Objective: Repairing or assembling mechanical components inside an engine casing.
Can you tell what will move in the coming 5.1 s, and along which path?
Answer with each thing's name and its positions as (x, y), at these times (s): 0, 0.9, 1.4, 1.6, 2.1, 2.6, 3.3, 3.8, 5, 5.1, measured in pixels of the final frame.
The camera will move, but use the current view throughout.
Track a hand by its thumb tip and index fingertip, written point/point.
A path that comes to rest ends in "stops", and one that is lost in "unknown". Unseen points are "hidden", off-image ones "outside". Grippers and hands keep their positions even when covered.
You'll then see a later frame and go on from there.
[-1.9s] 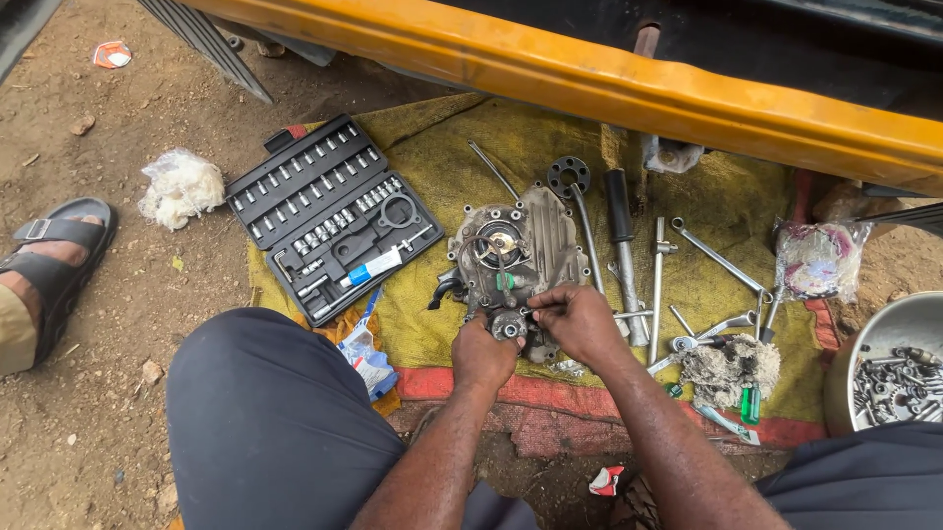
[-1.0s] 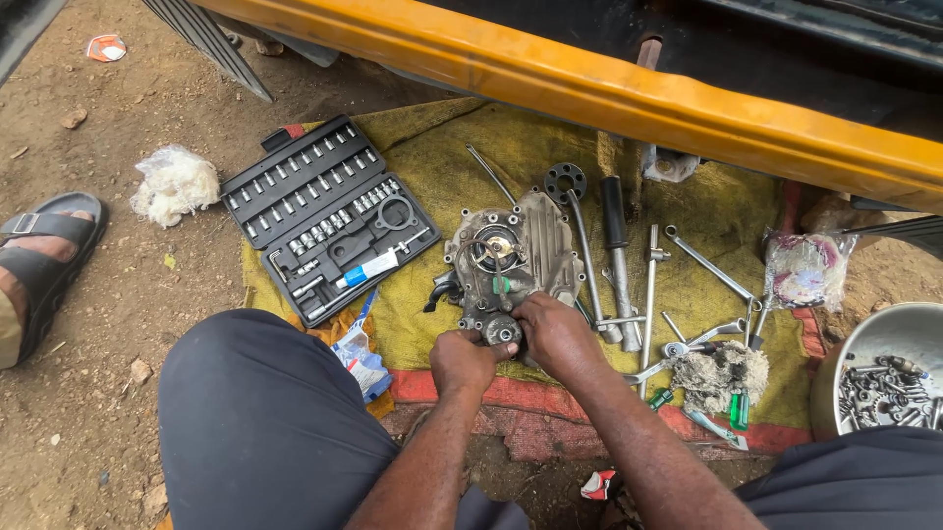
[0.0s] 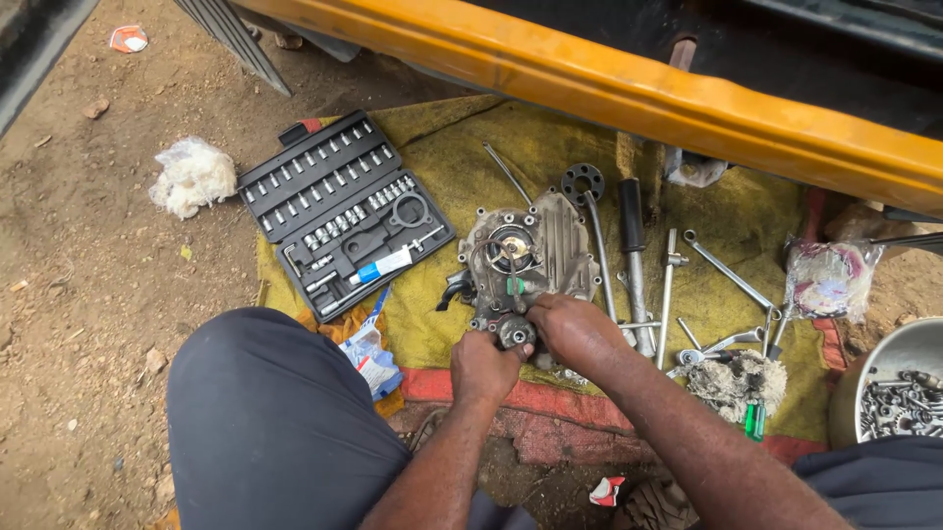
right hand: (544, 332)/(540, 320) (535, 325)/(537, 321) (541, 325)/(538, 315) (533, 325)/(531, 316) (533, 323)/(540, 323) (534, 323)/(541, 326) (528, 314)/(537, 308) (533, 314)/(536, 303) (553, 336)/(550, 334) (543, 358)/(544, 353)

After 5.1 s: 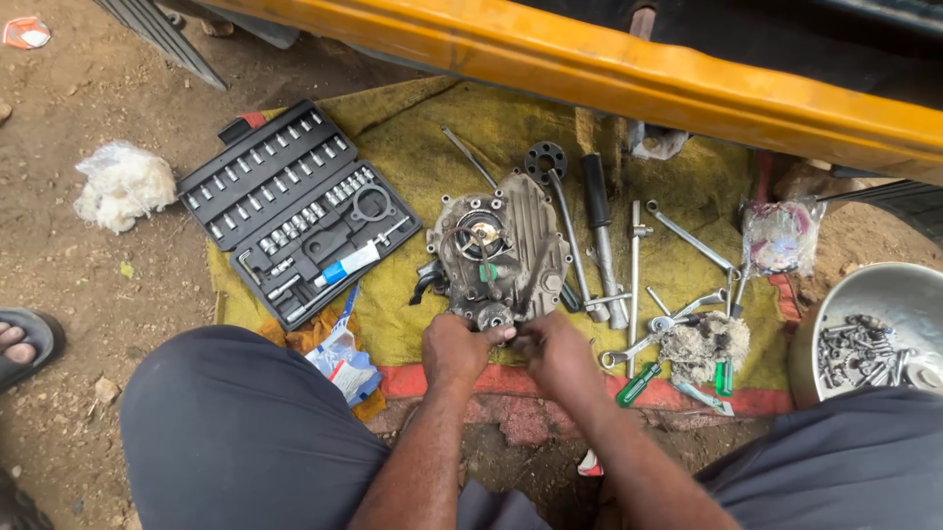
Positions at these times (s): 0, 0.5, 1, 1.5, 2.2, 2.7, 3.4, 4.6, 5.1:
right hand: (525, 341)/(525, 335) (510, 346)/(520, 344) (528, 349)/(535, 347) (509, 358)/(506, 348) (498, 347)/(509, 351) (504, 348)/(514, 354) stops

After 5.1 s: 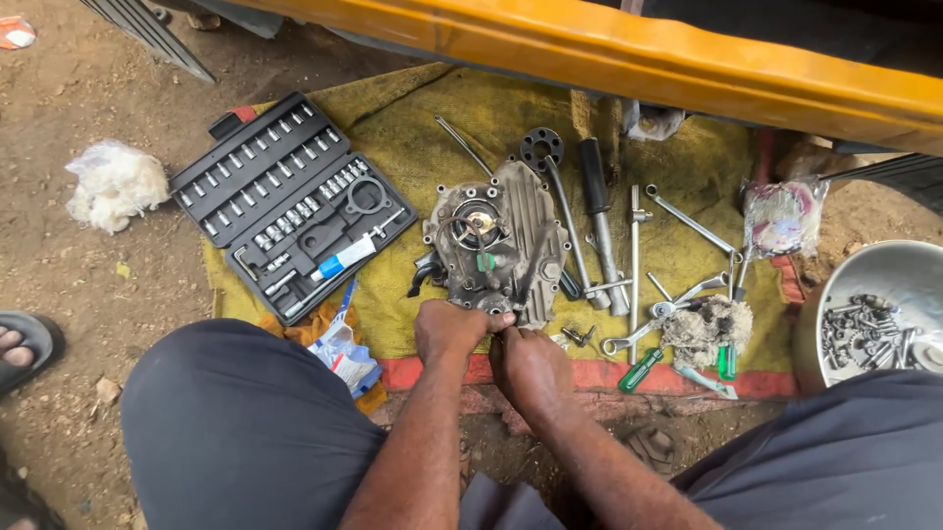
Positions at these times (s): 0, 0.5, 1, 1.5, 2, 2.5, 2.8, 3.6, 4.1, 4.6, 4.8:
left hand: (508, 323)/(471, 331) (510, 319)/(477, 332) (508, 316)/(486, 333) (478, 312)/(476, 324) (487, 329)/(479, 331) (494, 335)/(479, 339) (496, 333)/(477, 338) (496, 333)/(479, 342) stops
right hand: (500, 340)/(509, 347) (596, 327)/(606, 329) (594, 298)/(599, 300) (465, 309)/(459, 301) (463, 308)/(464, 301) (468, 315)/(464, 303) (469, 316)/(464, 309) (465, 318)/(452, 301) (461, 314)/(456, 302) (464, 319)/(456, 302) (469, 320)/(458, 306)

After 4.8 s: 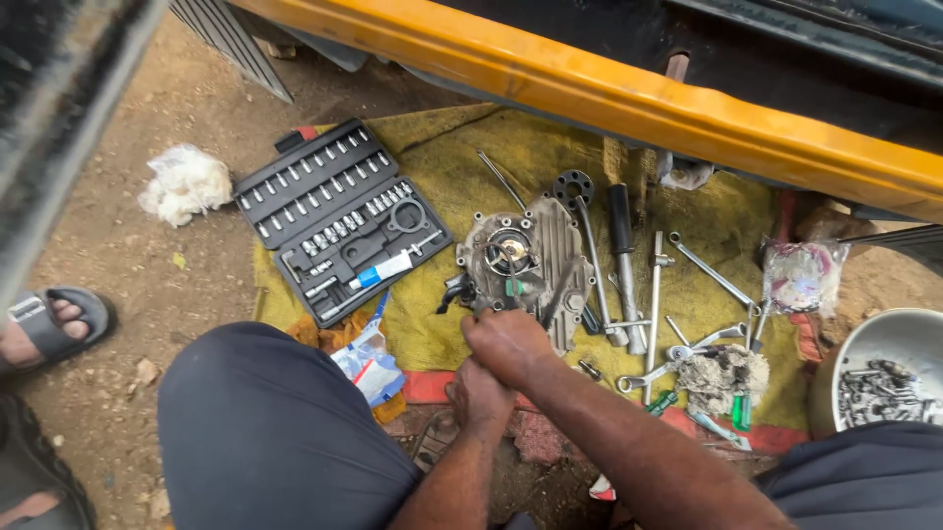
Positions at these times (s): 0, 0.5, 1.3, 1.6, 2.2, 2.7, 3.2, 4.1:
small round metal housing: hidden (540, 339) (558, 331) (557, 326) (548, 331) stops
left hand: (512, 366)/(497, 363) (537, 347)/(510, 347) (482, 336)/(484, 323) stops
right hand: (494, 346)/(486, 332) (581, 348)/(585, 340) (510, 358)/(526, 339) stops

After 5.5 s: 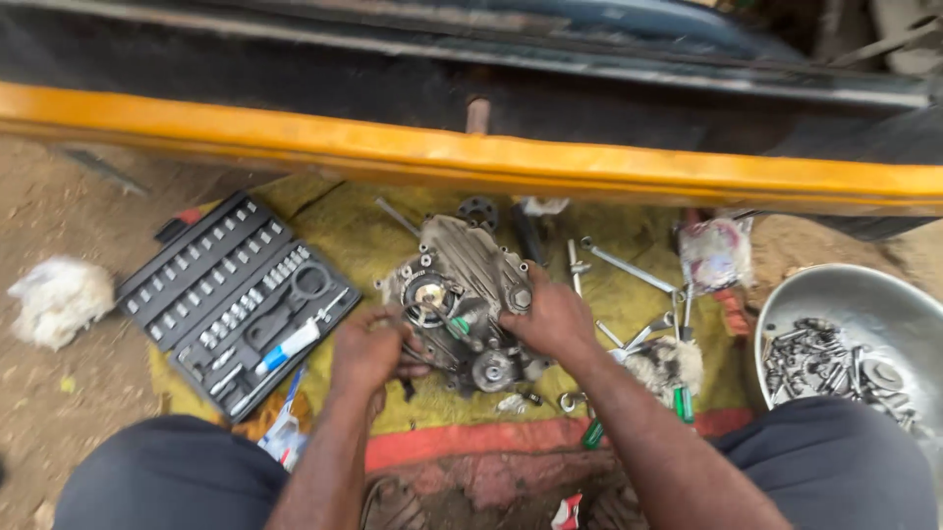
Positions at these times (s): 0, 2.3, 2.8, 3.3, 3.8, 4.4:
grey metal engine casing: (463, 305) (501, 304) stops
dark-handled screwdriver: hidden (562, 349) (586, 358) (579, 366) (590, 356) (590, 359)
left hand: (406, 323)/(405, 308) outside (534, 356)/(574, 324) (582, 362)/(602, 357) (598, 386)/(606, 347) (588, 368)/(608, 352)
right hand: (505, 316)/(539, 262) (588, 371)/(583, 365) (607, 373)/(594, 354) (585, 371)/(602, 351) (595, 355)/(631, 368) (599, 371)/(606, 348)

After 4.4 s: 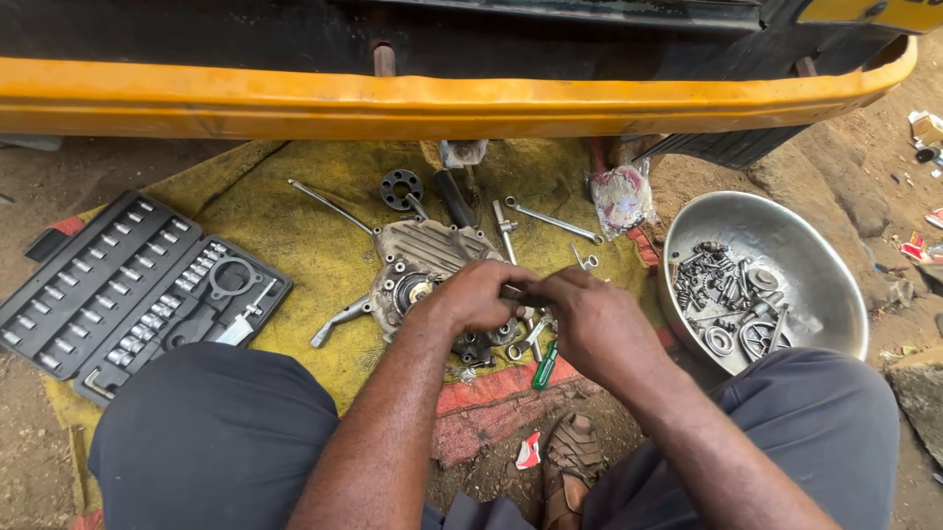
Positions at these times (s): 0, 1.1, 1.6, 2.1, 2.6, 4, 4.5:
dark-handled screwdriver: (523, 294) (558, 302) (560, 330) (560, 342) (556, 347) (573, 353) (559, 350)
left hand: (526, 314)/(542, 296) (506, 342)/(507, 310) (500, 332)/(495, 321) (499, 334)/(499, 309) stops
right hand: (533, 305)/(538, 286) (574, 300)/(583, 292) (584, 343)/(574, 328) (560, 348)/(576, 329) (567, 368)/(555, 330) (577, 366)/(574, 341) (567, 381)/(557, 350)

